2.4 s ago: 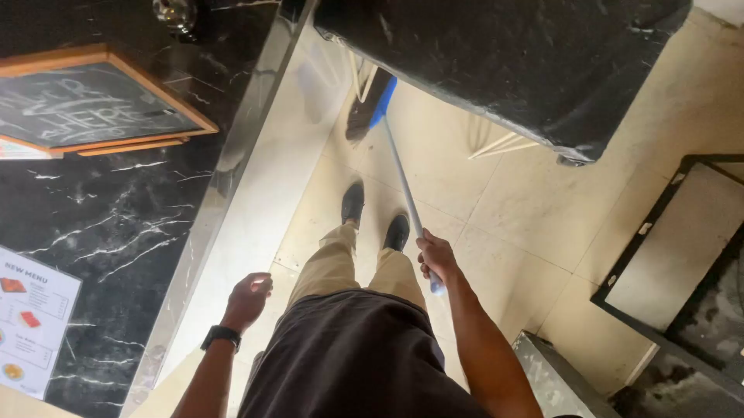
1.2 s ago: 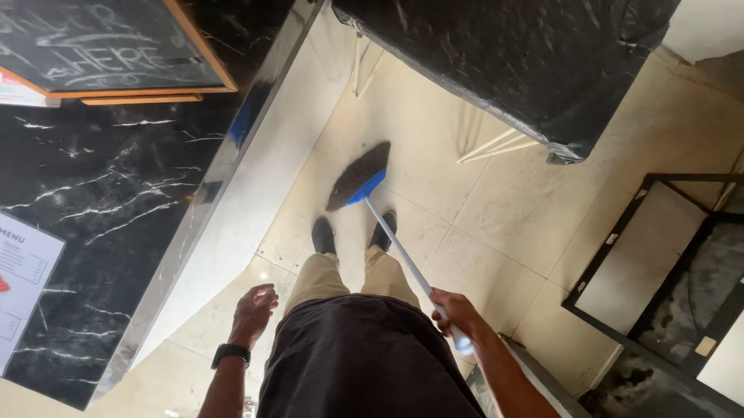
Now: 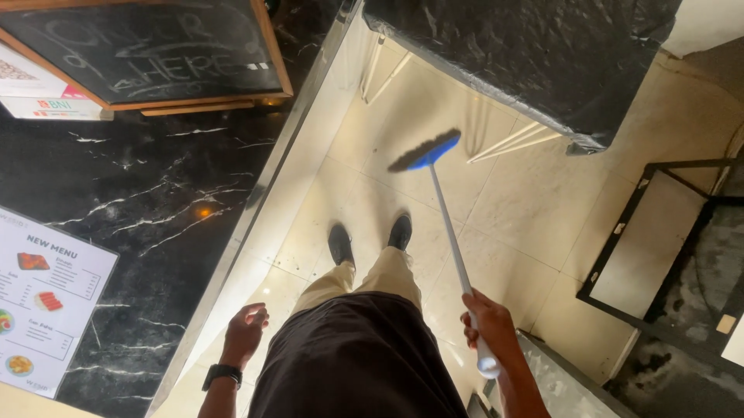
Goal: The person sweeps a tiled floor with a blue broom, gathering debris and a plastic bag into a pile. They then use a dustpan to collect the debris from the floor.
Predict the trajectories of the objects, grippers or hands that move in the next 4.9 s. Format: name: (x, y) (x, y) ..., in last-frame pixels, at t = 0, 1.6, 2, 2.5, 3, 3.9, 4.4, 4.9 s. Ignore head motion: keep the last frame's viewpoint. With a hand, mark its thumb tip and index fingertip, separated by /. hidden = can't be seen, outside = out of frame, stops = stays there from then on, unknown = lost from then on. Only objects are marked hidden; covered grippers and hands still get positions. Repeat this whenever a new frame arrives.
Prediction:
blue broom: (449, 228) (424, 138) (439, 194) (427, 214) (446, 266) (486, 324) (583, 256) (551, 335)
right hand: (463, 298)/(465, 286) (438, 194)/(432, 202) (462, 270)/(452, 272) (440, 272)/(435, 273) (458, 348)/(449, 358) (474, 372)/(476, 383) (558, 288)/(559, 302) (532, 371)/(532, 387)

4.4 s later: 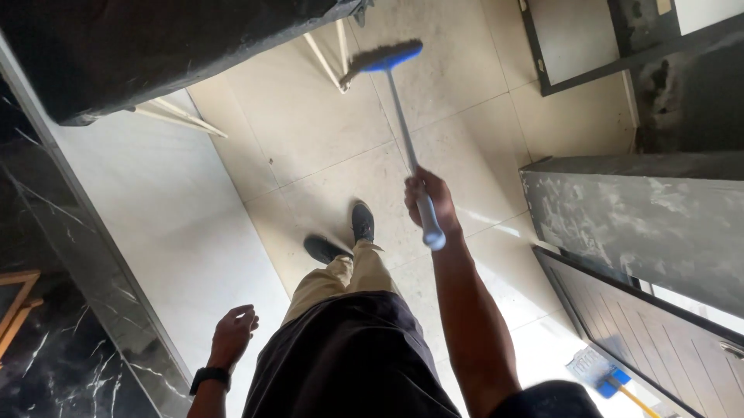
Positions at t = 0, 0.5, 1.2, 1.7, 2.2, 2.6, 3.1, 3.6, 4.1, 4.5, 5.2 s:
blue broom: (402, 125) (462, 203) (421, 25) (432, 85) outside outside outside outside outside outside outside
left hand: (252, 312)/(253, 308) (266, 316)/(265, 315) (263, 213)/(265, 216) (227, 136)/(232, 141) (240, 103)/(242, 112) (273, 58)/(272, 73) (288, 13)/(286, 35) (307, 29)/(308, 48) (296, 17)/(294, 37) (299, 27)/(299, 47) (297, 31)/(298, 50)
right hand: (413, 171)/(421, 183) (472, 248)/(478, 263) (435, 90)/(433, 104) (445, 128)/(443, 141) outside/(460, 9) outside outside outside outside outside outside

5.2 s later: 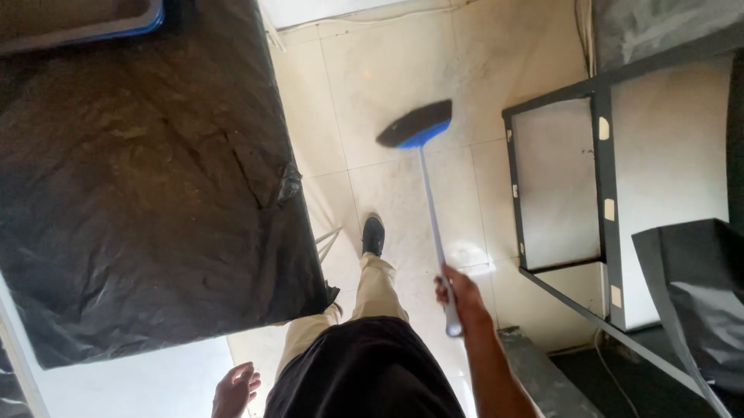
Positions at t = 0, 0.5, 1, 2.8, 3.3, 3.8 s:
blue broom: (432, 214) (481, 146) (467, 208) (442, 242) (399, 86) (414, 275)
right hand: (442, 262)/(436, 269) (494, 210)/(483, 208) (473, 266)/(472, 256) (460, 349)/(458, 335) (409, 139)/(407, 148) (440, 349)/(439, 339)

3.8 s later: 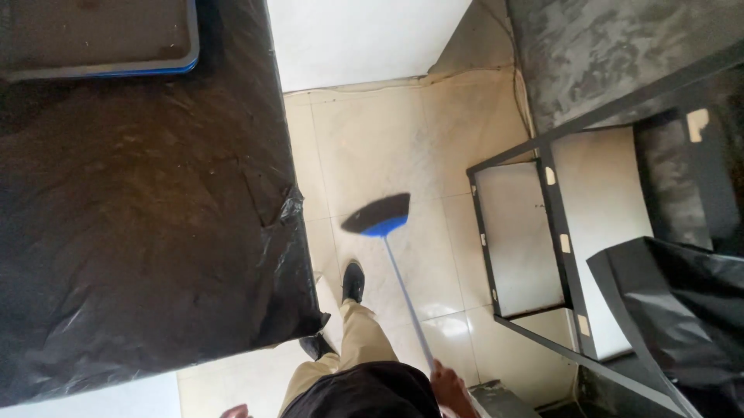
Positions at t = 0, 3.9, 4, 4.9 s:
blue broom: (405, 293) (336, 179) (392, 209) (434, 196)
right hand: (433, 366)/(431, 357) (398, 213)/(396, 211) (452, 250)/(448, 248) (460, 244)/(456, 231)

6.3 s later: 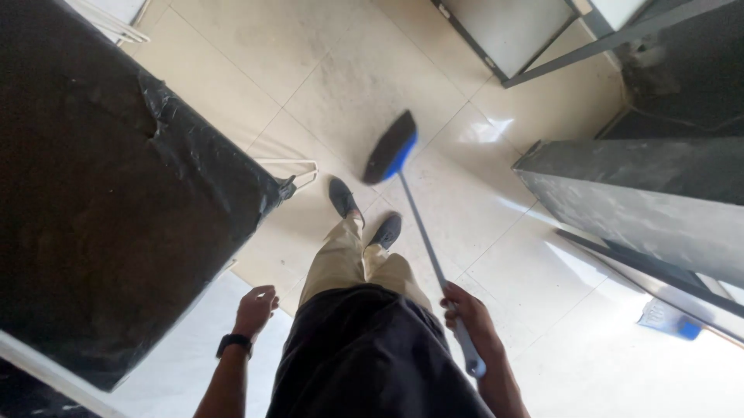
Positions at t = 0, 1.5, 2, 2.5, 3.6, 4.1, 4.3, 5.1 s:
blue broom: (427, 242) (340, 324) (394, 373) (393, 296) (486, 286) (429, 138) (450, 183) (556, 411)
left hand: (273, 291)/(276, 289) (242, 330)/(243, 325) (242, 326)/(246, 322) (255, 314)/(258, 308) (341, 196)/(339, 197) (328, 191)/(327, 184) (338, 199)/(335, 192) (396, 267)/(388, 260)
right hand: (448, 286)/(445, 294) (347, 402)/(361, 375) outside (380, 380)/(395, 352) (458, 354)/(462, 340) (412, 202)/(418, 188) (439, 223)/(441, 215) outside

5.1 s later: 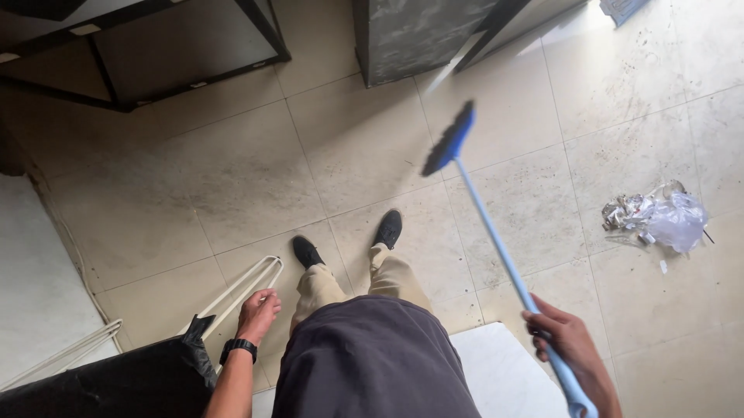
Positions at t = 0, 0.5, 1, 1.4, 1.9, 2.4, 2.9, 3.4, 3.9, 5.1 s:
blue broom: (494, 235) (371, 233) (514, 271) (406, 351) (355, 331) (589, 305) (564, 304) (493, 247) (642, 245) outside
left hand: (275, 294)/(276, 292) (279, 305)/(280, 302) (282, 333)/(283, 327) (278, 377)/(279, 372) (284, 385)/(285, 378) (351, 390)/(347, 383) (407, 368)/(399, 360) (394, 344)/(387, 342) (429, 239)/(419, 236) (723, 227)/(727, 221)
right hand: (524, 318)/(525, 296) (412, 280)/(404, 265) (520, 322)/(519, 316) outside (383, 368)/(386, 346) (613, 347)/(610, 341) (594, 374)/(581, 345) (522, 281)/(514, 266) (660, 305)/(652, 290) outside

